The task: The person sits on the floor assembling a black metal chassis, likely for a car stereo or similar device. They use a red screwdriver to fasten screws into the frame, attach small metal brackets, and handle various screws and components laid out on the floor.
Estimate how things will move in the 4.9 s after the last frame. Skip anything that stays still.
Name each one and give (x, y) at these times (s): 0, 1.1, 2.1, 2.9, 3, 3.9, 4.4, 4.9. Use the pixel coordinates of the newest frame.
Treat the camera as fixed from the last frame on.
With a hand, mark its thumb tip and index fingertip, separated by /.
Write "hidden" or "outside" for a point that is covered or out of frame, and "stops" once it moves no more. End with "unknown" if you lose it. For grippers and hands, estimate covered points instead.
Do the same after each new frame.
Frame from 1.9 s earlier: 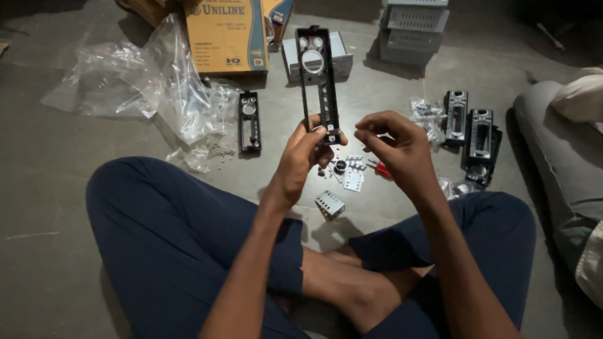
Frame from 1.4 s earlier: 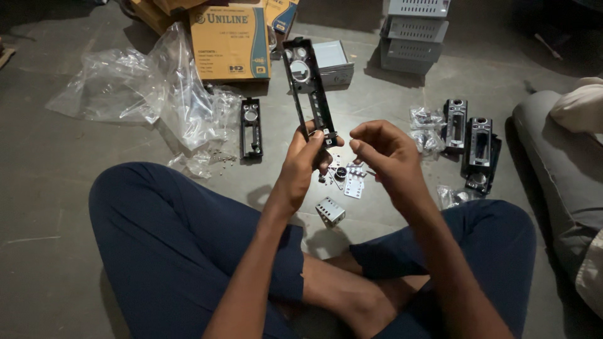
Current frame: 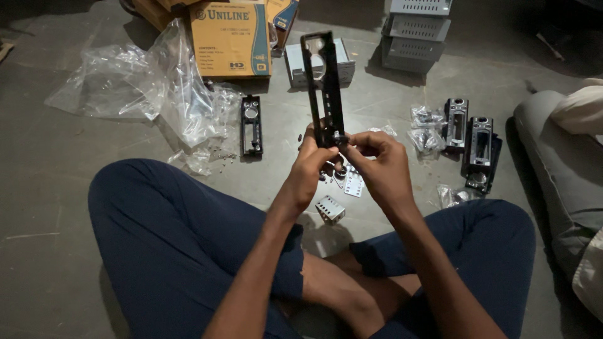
black car stereo faceplate frame: (323, 90) (307, 103) (297, 107) (295, 105) (294, 103) (300, 102) (316, 101) (331, 103)
red-handled screwdriver: (380, 176) (380, 176) (380, 176) (371, 138) (364, 143) (353, 152) (350, 153) (340, 161)
left hand: (332, 149)/(336, 132) (325, 143)/(334, 132) (336, 152)/(326, 134) (332, 145)/(318, 128) (330, 146)/(315, 129) (331, 145)/(314, 129) (328, 156)/(310, 130) (326, 161)/(313, 131)
right hand: (345, 148)/(345, 142) (344, 146)/(343, 150) (376, 158)/(379, 152) (368, 150)/(373, 133) (359, 153)/(363, 134) (346, 162)/(348, 141) (343, 161)/(348, 144) (330, 166)/(344, 161)

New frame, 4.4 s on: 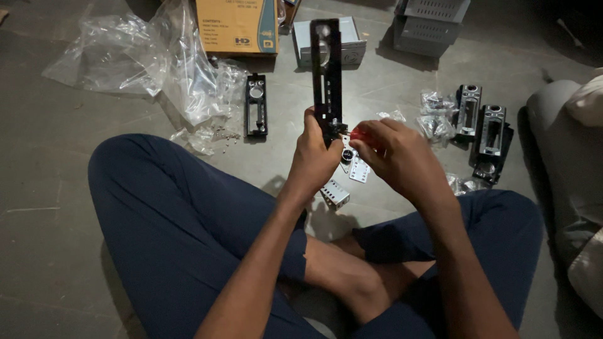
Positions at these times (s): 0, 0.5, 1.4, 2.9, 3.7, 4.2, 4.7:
black car stereo faceplate frame: (327, 81) (343, 84) (341, 82) (347, 89) (354, 91) (346, 91) (336, 97)
red-handled screwdriver: (362, 137) (350, 146) (332, 149) (333, 151) (334, 147) (335, 153) (332, 152)
left hand: (337, 141)/(319, 112) (334, 146)/(322, 114) (316, 136)/(317, 105) (313, 141)/(317, 110) (328, 144)/(324, 108) (331, 136)/(327, 122) (339, 146)/(328, 121)
right hand: (354, 146)/(359, 128) (340, 151)/(354, 147) (338, 140)/(335, 160) (338, 138)/(335, 162) (337, 139)/(339, 160) (336, 143)/(332, 158) (332, 146)/(330, 164)

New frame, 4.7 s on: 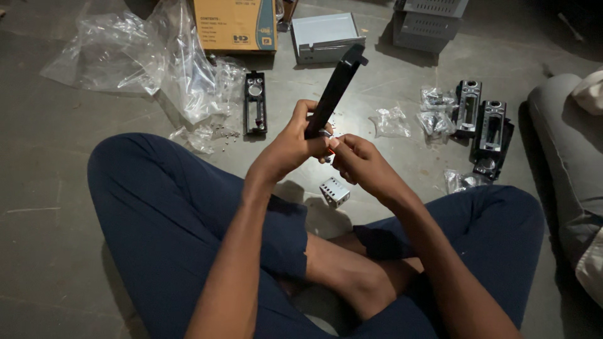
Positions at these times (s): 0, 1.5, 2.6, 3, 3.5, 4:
black car stereo faceplate frame: (334, 91) (322, 82) (331, 82) (324, 80) (341, 87) (333, 87)
red-handled screwdriver: (331, 147) (326, 161) (324, 151) (331, 147) (335, 152) (329, 149)
left hand: (338, 141)/(326, 116) (303, 98)/(320, 126) (306, 96)/(326, 126) (304, 95)/(325, 123) (323, 97)/(333, 129) (315, 94)/(329, 127)
right hand: (330, 141)/(328, 159) (320, 145)/(329, 169) (330, 137)/(320, 164) (321, 150)/(335, 148) (341, 138)/(330, 159) (325, 142)/(328, 153)

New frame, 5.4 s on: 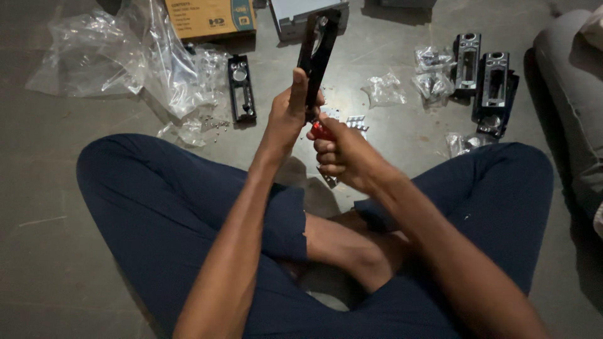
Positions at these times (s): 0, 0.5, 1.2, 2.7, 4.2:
black car stereo faceplate frame: (317, 64) (308, 59) (286, 64) (303, 69) (289, 84)
red-handled screwdriver: (320, 131) (320, 124) (335, 123) (326, 115) (385, 150)
left hand: (293, 75)/(319, 105) (287, 70)/(317, 102) (270, 64)/(308, 92) (284, 70)/(324, 98) (281, 73)/(306, 91)
right hand: (322, 113)/(315, 137) (314, 122)/(324, 132) (326, 125)/(330, 126) (320, 124)/(322, 106) (380, 146)/(393, 130)

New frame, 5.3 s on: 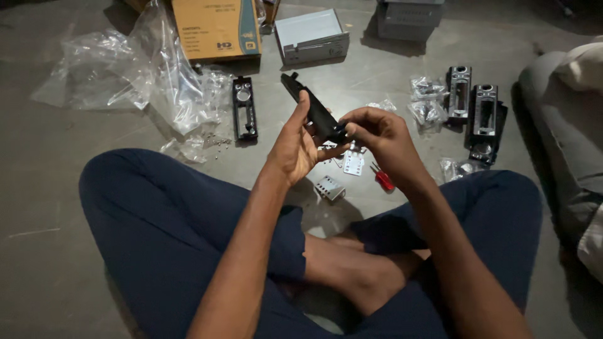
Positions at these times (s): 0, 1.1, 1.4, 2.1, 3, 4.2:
black car stereo faceplate frame: (316, 109) (298, 111) (276, 103) (278, 106) (277, 107) (289, 110)
left hand: (300, 93)/(326, 111) (311, 104)/(316, 110) (291, 97)/(294, 107) (292, 99)/(290, 112) (292, 102)/(294, 108) (302, 104)/(309, 112)
right hand: (350, 129)/(344, 124) (354, 123)/(345, 113) (399, 110)/(394, 108) (343, 156)/(335, 145) (341, 119)/(346, 113) (334, 124)/(340, 120)

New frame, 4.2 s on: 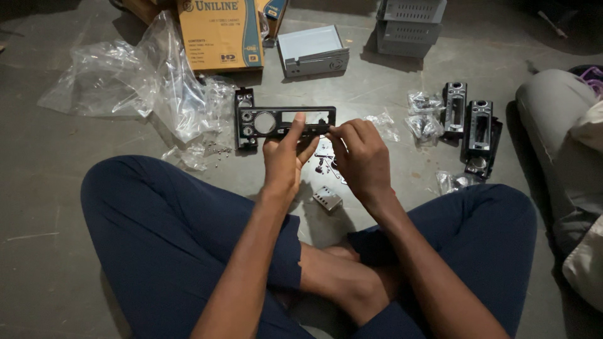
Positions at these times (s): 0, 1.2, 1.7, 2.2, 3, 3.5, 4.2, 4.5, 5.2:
black car stereo faceplate frame: (286, 121) (298, 117) (296, 118) (299, 119) (299, 115) (295, 121) (286, 121) (281, 123) (274, 130)
left hand: (299, 117)/(306, 124) (315, 124)/(311, 125) (309, 121)/(308, 125) (312, 120)/(310, 125) (316, 131)/(321, 132) (316, 136)/(301, 123) (297, 127)/(292, 108) (296, 130)/(292, 100) (295, 130)/(290, 118)
right hand: (330, 136)/(336, 132) (340, 140)/(352, 118) (334, 145)/(340, 114) (335, 143)/(343, 117) (338, 141)/(344, 116) (330, 144)/(339, 115) (332, 150)/(332, 128) (332, 147)/(327, 134) (324, 152)/(319, 139)

